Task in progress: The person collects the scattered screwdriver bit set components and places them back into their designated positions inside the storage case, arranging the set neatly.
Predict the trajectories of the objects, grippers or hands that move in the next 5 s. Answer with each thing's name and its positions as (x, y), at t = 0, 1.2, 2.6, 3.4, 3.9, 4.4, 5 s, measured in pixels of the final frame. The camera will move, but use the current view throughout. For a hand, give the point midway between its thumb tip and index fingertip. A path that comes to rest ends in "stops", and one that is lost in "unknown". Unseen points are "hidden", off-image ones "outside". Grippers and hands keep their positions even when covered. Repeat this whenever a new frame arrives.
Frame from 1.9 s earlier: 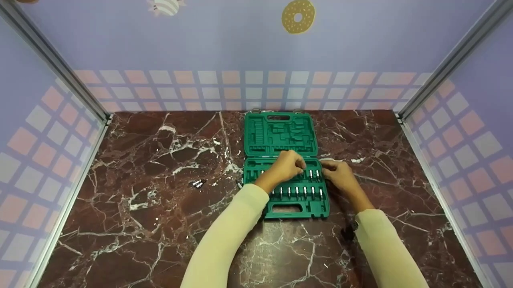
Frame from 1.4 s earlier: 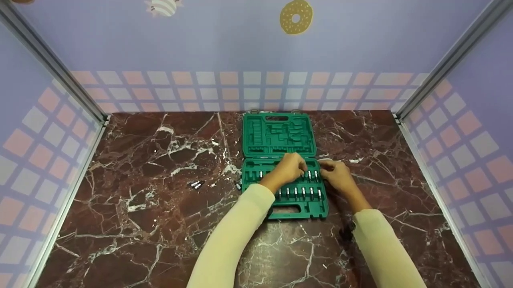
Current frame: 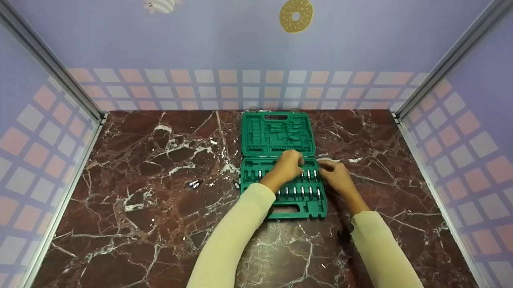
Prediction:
silver socket screwdriver bit: (192, 183) (192, 183) hidden (191, 182) (192, 181) (191, 177) (210, 170)
left hand: (301, 164) (258, 157) (198, 173) (191, 178) (191, 178) (191, 174) (209, 167)

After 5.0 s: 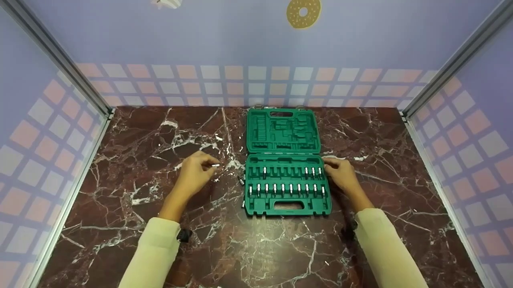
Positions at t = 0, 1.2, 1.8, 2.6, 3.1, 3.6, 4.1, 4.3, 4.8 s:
silver socket screwdriver bit: (215, 166) (275, 159) (296, 163) (300, 170) stops
left hand: (215, 163) (274, 157) (296, 160) (299, 162) (302, 166) (300, 164) (297, 163) stops

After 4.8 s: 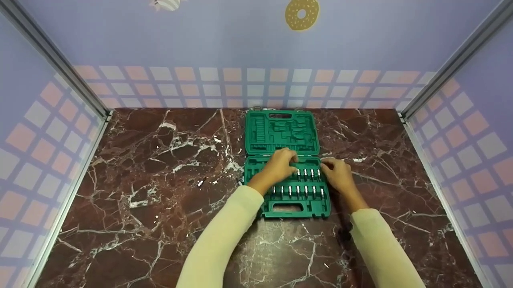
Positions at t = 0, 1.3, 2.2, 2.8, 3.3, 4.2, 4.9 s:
silver socket screwdriver bit: (200, 182) hidden hidden (201, 182) (203, 180) (220, 170) (248, 167)
left hand: (295, 163) (238, 158) (203, 175) (201, 179) (204, 177) (219, 167) (248, 162)

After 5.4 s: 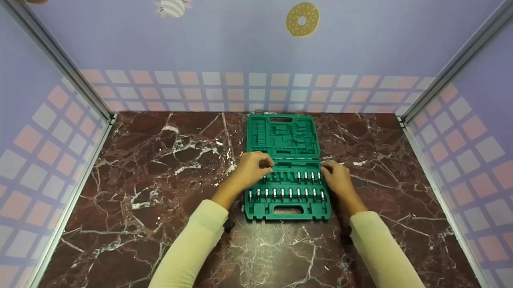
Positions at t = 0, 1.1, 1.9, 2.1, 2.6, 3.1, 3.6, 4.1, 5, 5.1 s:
silver socket screwdriver bit: (271, 168) (293, 175) stops
left hand: (271, 166) (293, 169) (293, 167) (292, 166) (291, 165) (281, 159) (262, 162) (247, 176) (241, 207) (241, 207)

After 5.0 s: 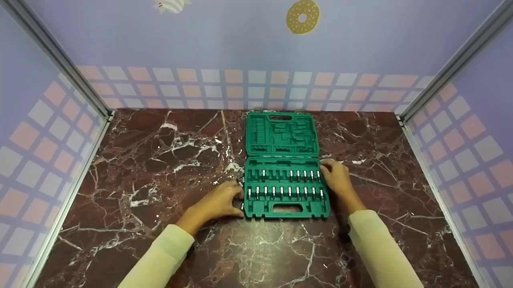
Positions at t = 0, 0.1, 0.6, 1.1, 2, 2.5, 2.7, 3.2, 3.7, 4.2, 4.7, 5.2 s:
silver socket screwdriver bit: (242, 206) (242, 206) (240, 204) (236, 201) (239, 191) (251, 182) (258, 178) (272, 170) (285, 172) stops
left hand: (240, 205) (240, 205) (239, 202) (236, 199) (237, 187) (249, 177) (256, 173) (272, 165) (283, 166) stops

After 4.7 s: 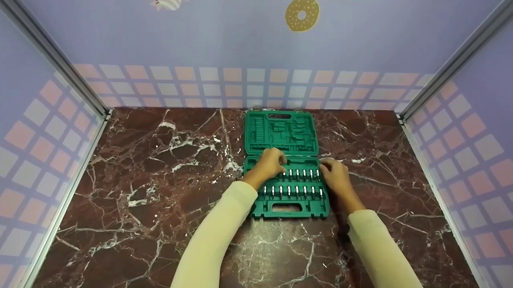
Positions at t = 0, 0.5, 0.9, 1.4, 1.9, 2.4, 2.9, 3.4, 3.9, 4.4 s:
left hand: (284, 164) (284, 164) (284, 163) (275, 161) (256, 162) (241, 173) (238, 179) stops

